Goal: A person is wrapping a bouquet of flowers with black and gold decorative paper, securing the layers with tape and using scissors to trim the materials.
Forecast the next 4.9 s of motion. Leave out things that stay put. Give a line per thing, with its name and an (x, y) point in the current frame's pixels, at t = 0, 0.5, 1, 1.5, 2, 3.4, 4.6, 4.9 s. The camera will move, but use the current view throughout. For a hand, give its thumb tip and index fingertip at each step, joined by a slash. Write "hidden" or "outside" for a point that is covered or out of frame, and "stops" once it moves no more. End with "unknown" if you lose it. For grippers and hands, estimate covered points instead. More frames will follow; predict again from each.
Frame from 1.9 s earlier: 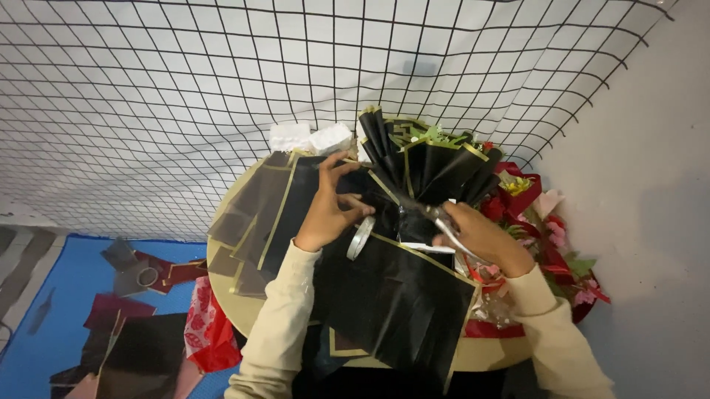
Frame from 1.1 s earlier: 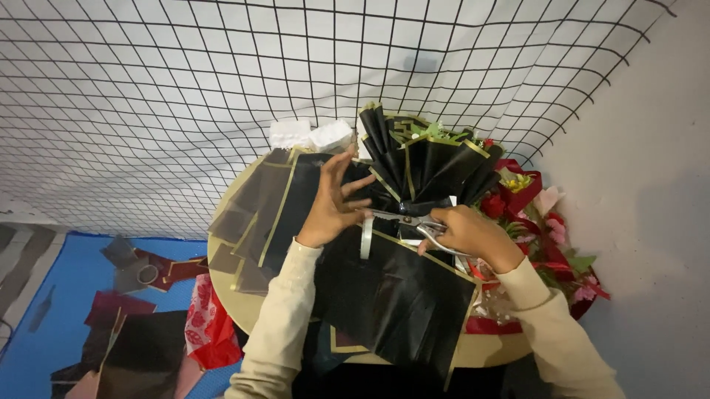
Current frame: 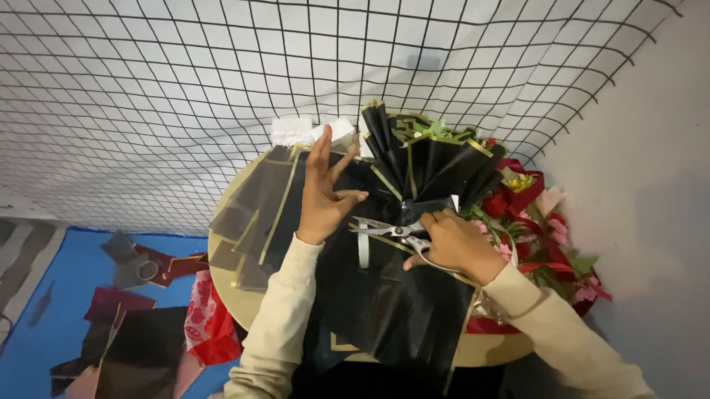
silver scissors: (406, 234) (411, 224) (416, 226) (431, 219) (397, 216) (353, 218) stops
roll of clear tape: (364, 246) (367, 238) (368, 241) (363, 238) (353, 222) hidden hidden hidden
left hand: (363, 194)/(325, 134) (364, 196)/(343, 142) (373, 222)/(373, 204) (370, 214)/(369, 213) (357, 188)/(356, 183) (326, 121)/(350, 96) (312, 129)/(332, 113) (313, 129)/(334, 115)
right hand: (405, 270)/(425, 230) (415, 258)/(437, 230) (426, 248)/(442, 235) (426, 253)/(446, 231) (406, 239)/(421, 224) (400, 231)/(398, 226) (346, 246)/(354, 243) (349, 242)/(361, 242)

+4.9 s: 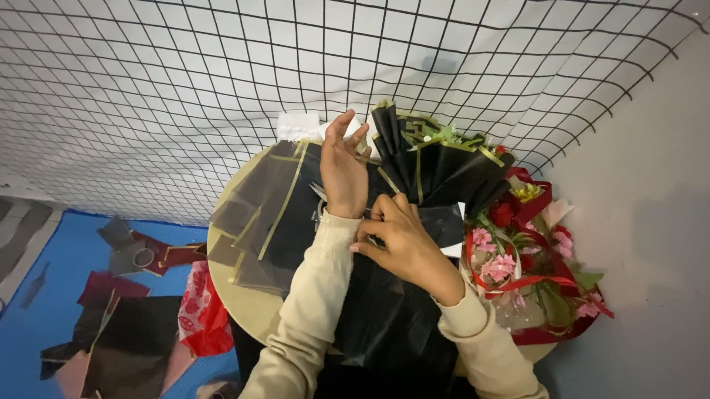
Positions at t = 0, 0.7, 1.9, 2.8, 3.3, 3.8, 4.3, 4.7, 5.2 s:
left hand: (326, 129)/(348, 116) (352, 126)/(384, 124) (320, 124)/(354, 101) (339, 127)/(370, 106) (368, 150)/(409, 120) (370, 146)/(401, 119) (321, 125)/(346, 101) (328, 127)/(352, 105) (361, 132)/(394, 129)
right hand: (355, 247)/(367, 248) (413, 193)/(427, 198) (357, 264)/(360, 260) (346, 261)/(372, 268) (428, 194)/(428, 180) (416, 214)/(411, 214) (348, 280)/(352, 275) (334, 273)/(344, 270) (399, 198)/(408, 204)

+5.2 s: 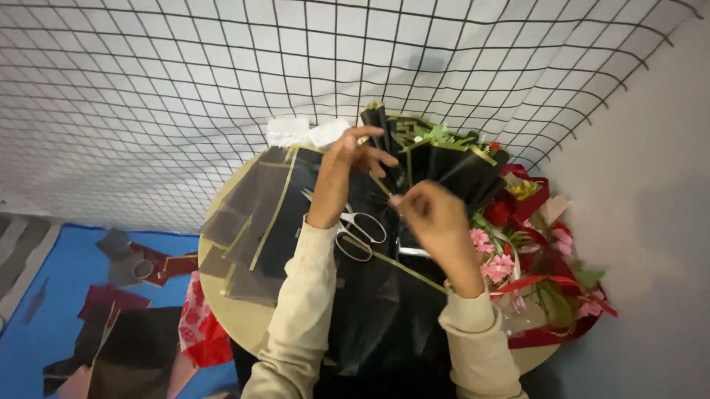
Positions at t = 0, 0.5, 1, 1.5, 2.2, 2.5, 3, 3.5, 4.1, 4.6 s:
black gold-edged wrapping sheet: (387, 317) (387, 317) (387, 317) (387, 317) (387, 317) (387, 317) (387, 317) (377, 330) (458, 255) (452, 197)
left hand: (347, 137)/(382, 131) (383, 156)/(410, 154) (375, 138)/(397, 136) (374, 137)/(393, 135) (362, 139)/(370, 134) (404, 193)/(388, 209) (359, 253)/(370, 229) (352, 234)/(367, 222) (392, 185)/(395, 165) (381, 151)/(380, 145)
right hand: (391, 202)/(401, 208) (413, 193)/(417, 194) (334, 292)/(331, 285) (328, 278)/(320, 282) (373, 230)/(367, 204) (484, 194)/(491, 189) (404, 259)/(398, 252) (431, 292)/(429, 290) (506, 186)/(503, 182) (494, 196)/(502, 179)

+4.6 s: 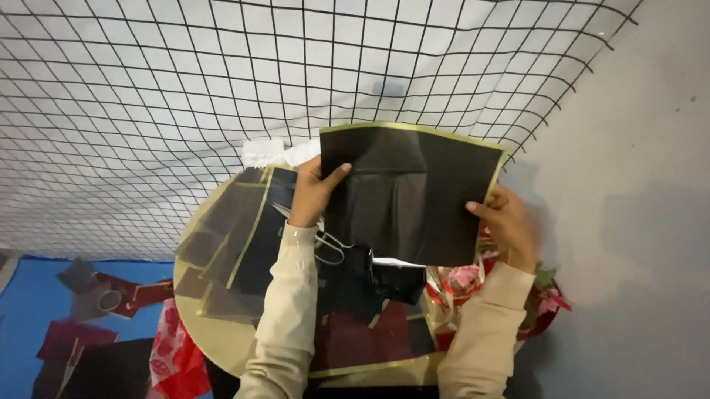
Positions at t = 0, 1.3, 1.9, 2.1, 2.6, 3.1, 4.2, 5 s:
black gold-edged wrapping sheet: (408, 194) (413, 174) (414, 172) (415, 173) (415, 171) (435, 199) (430, 195) (423, 192)
left hand: (353, 163)/(351, 158) (388, 185)/(363, 149) (402, 184)/(399, 178) (401, 179)/(400, 174) (404, 195)/(407, 169) (388, 221)/(385, 204) (402, 229)/(414, 220) (400, 235)/(411, 220)
right hand: (457, 201)/(463, 185) (437, 192)/(467, 162) (417, 199)/(431, 161) (419, 200)/(432, 161) (403, 193)/(416, 164) (428, 221)/(436, 191) (428, 211)/(445, 212) (418, 223)/(410, 216)

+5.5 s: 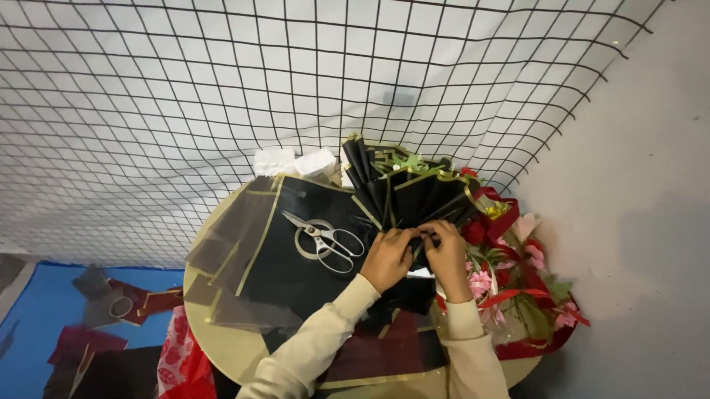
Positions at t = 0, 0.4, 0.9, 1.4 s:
right hand: (426, 238)/(418, 230) (426, 237)/(420, 231) (428, 237)/(424, 231) (422, 266)/(410, 267)

